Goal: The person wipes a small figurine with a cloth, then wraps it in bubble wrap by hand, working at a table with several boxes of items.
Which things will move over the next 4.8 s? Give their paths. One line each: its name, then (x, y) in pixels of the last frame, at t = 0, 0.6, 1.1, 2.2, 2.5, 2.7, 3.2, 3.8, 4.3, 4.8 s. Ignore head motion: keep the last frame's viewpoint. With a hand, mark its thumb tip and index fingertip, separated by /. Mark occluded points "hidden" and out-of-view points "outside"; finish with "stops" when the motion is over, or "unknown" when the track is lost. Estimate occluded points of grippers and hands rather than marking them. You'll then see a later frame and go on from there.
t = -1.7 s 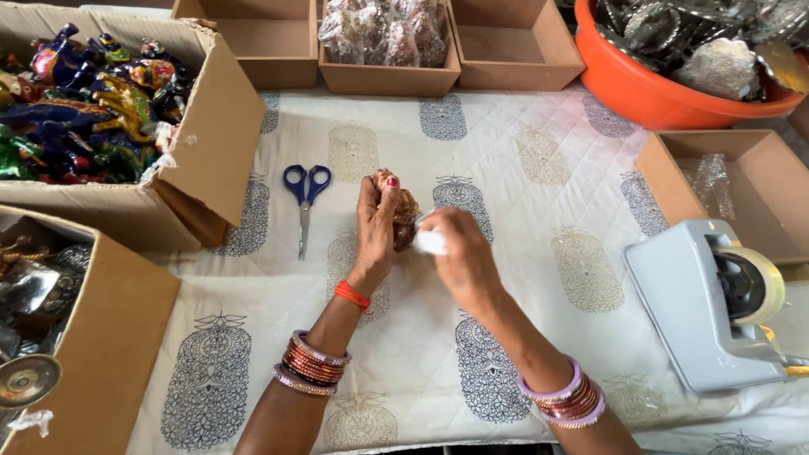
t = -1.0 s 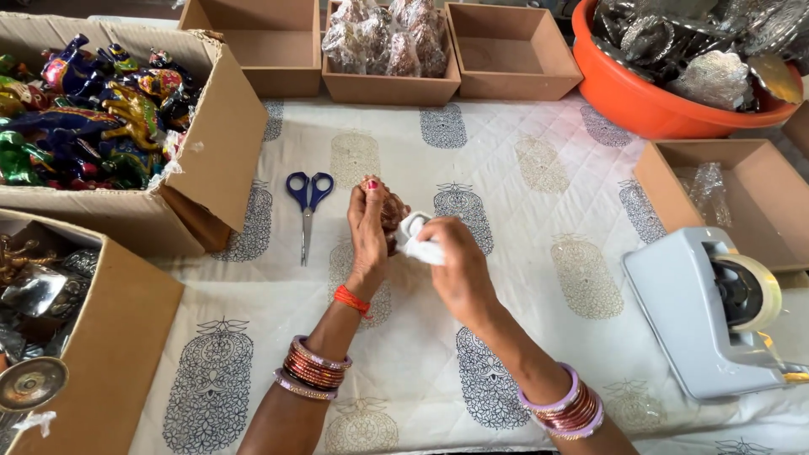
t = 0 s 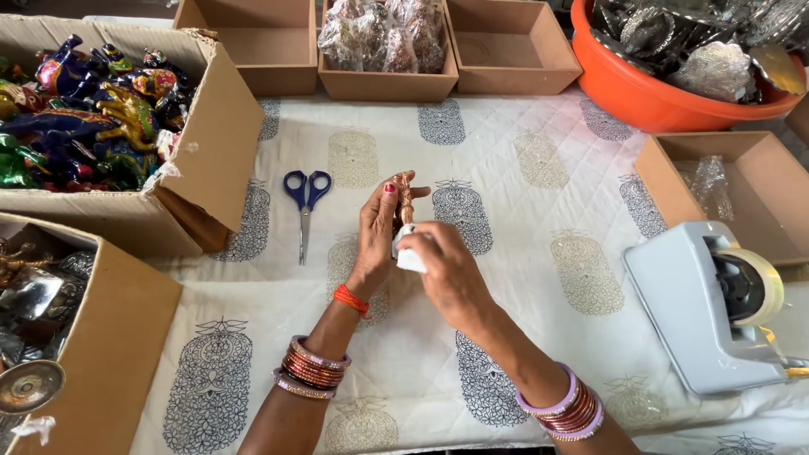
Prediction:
small copper figurine: (404, 212) (401, 213) (414, 230) (419, 244) (425, 242) (415, 246) (407, 251) (411, 218) (416, 213) (408, 219)
white wiping cloth: (408, 250) (418, 237) (438, 228) (439, 229) (455, 218) (425, 232) (417, 226) (413, 243) (414, 244) (427, 237)
left hand: (388, 185)/(414, 176) (388, 186)/(411, 180) (405, 189)/(432, 187) (418, 198)/(429, 204) (422, 203)/(428, 210) (413, 196)/(419, 195) (416, 210)/(419, 197) (405, 195)/(413, 194) (405, 194)/(415, 195) (394, 193)/(405, 192)
right hand: (416, 255)/(404, 244) (419, 242)/(418, 227) (434, 233)/(436, 217) (446, 235)/(449, 213) (459, 227)/(462, 200) (436, 242)/(434, 216) (425, 238)/(417, 225) (423, 243)/(413, 228) (422, 246)/(411, 238) (428, 241)/(421, 228)

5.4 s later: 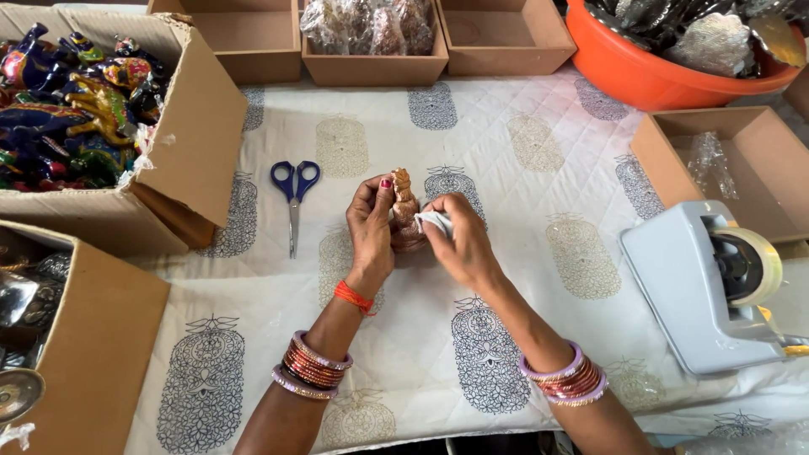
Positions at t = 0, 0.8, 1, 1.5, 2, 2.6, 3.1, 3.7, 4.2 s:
white wiping cloth: (435, 224) (404, 241) (430, 227) (430, 231) (424, 234) (415, 233) (396, 244) (429, 223) (423, 230)
left hand: (385, 181)/(395, 181) (393, 180)/(383, 181) (382, 182)/(362, 180) (388, 181)/(369, 183) (390, 181)/(372, 183) (387, 181)/(371, 184) (391, 181)/(384, 179) (402, 186)/(401, 183) (399, 184)/(404, 176)
right hand: (426, 224)/(430, 217) (404, 257)/(404, 241) (421, 229)/(426, 223) (423, 235)/(426, 223) (417, 236)/(420, 224) (417, 247)/(409, 228) (402, 255)/(392, 237) (425, 227)/(424, 212) (420, 232)/(417, 220)

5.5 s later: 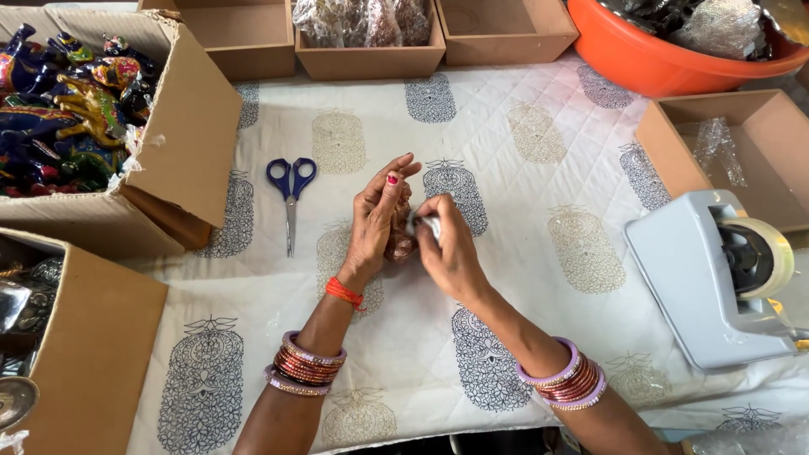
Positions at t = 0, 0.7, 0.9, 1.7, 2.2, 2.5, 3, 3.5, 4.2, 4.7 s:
small copper figurine: (401, 224) (399, 221) (400, 217) (410, 223) (408, 222) (405, 236) (418, 230) (412, 244) (428, 218) (425, 216)
white wiping cloth: (429, 225) (419, 228) (423, 225) (436, 215) (441, 213) (415, 215) (438, 200) (423, 219) (461, 200) (446, 203)
left hand: (395, 175)/(411, 157) (395, 173)/(411, 158) (393, 172)/(409, 159) (402, 179)/(418, 157) (401, 177)/(418, 159) (394, 173)/(420, 160) (408, 185)/(434, 168) (390, 190)/(442, 177) (451, 256)/(443, 178) (436, 235)/(441, 173)
right hand: (422, 225)/(424, 214) (413, 229)/(419, 209) (415, 225)/(420, 211) (423, 213)/(424, 203) (425, 214)/(425, 203) (408, 219)/(404, 197) (431, 197)/(429, 181) (413, 218)/(412, 201) (448, 196)/(452, 180) (435, 202)/(439, 190)

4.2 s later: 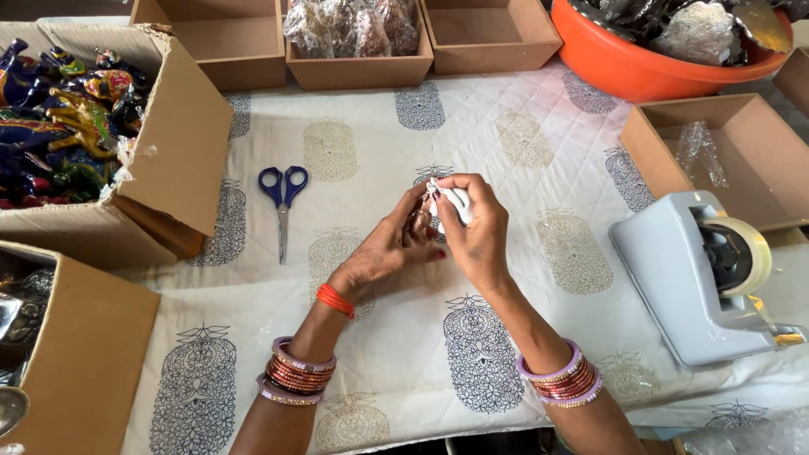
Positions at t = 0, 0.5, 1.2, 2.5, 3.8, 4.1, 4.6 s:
white wiping cloth: (451, 202) (437, 206) (454, 205) (447, 202) (431, 209) (453, 210) (459, 208)
left hand: (443, 258)/(434, 181) (429, 237)/(432, 177) (424, 231)/(427, 182) stops
right hand: (439, 199)/(442, 183) (426, 205)/(430, 193) (445, 196)/(448, 188) (445, 189)/(445, 179) (426, 208)/(427, 195) (449, 191)/(448, 185) (448, 195)/(450, 183)

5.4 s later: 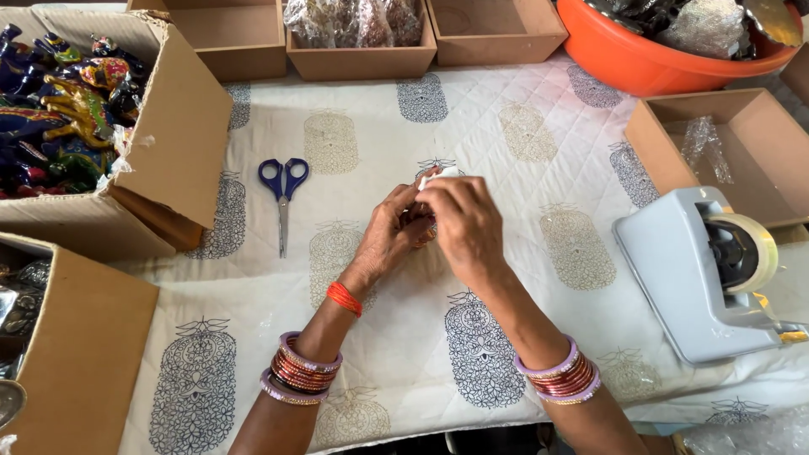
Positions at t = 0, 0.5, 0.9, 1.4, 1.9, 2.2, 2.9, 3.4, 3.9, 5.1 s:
small copper figurine: (422, 215) (420, 215) (425, 213) (421, 212) (426, 207) (420, 212) (419, 202) (411, 204) (418, 206) (415, 195)
white wiping cloth: (437, 178) (432, 196) (443, 172) (442, 171) (441, 193) (445, 171) (444, 194) (433, 204) (449, 199) hidden
left hand: (429, 221)/(434, 190) (433, 221)/(440, 195) (429, 220)/(435, 192) (433, 220)/(436, 172) (432, 220)/(437, 188) (432, 218)/(434, 200) (421, 202)/(424, 181) (404, 188)/(413, 169) (402, 191)/(416, 167) (407, 196)/(415, 172)
right hand: (430, 194)/(424, 189) (435, 193)/(435, 179) (435, 196)/(426, 185) (434, 190)/(428, 184) (454, 179)/(448, 176) (430, 197)/(429, 191) (445, 192)/(452, 168) (424, 205)/(424, 191) (442, 195)/(444, 185) (433, 225)/(410, 217)

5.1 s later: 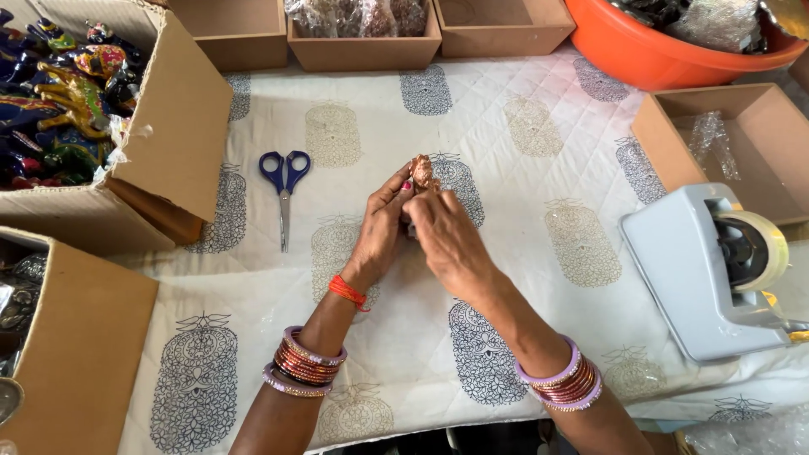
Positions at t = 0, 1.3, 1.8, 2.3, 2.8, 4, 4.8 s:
small copper figurine: (417, 187) (418, 201) (407, 196) (393, 193) (393, 188) (392, 188) (402, 191)
white wiping cloth: hidden (447, 198) (438, 203) (433, 206) (419, 214) (423, 216) (408, 230)
left hand: (409, 188)/(417, 164) (416, 192)/(418, 176) (399, 184)/(403, 156) (383, 176)/(384, 156) (389, 177)/(386, 154) (385, 176)/(381, 152) (394, 182)/(401, 165)
right hand: (436, 218)/(412, 210) (446, 197)/(446, 179) (449, 199)/(439, 185) (444, 197)/(432, 193) (427, 205)/(417, 202) (425, 211)/(419, 206) (417, 220)/(406, 219)

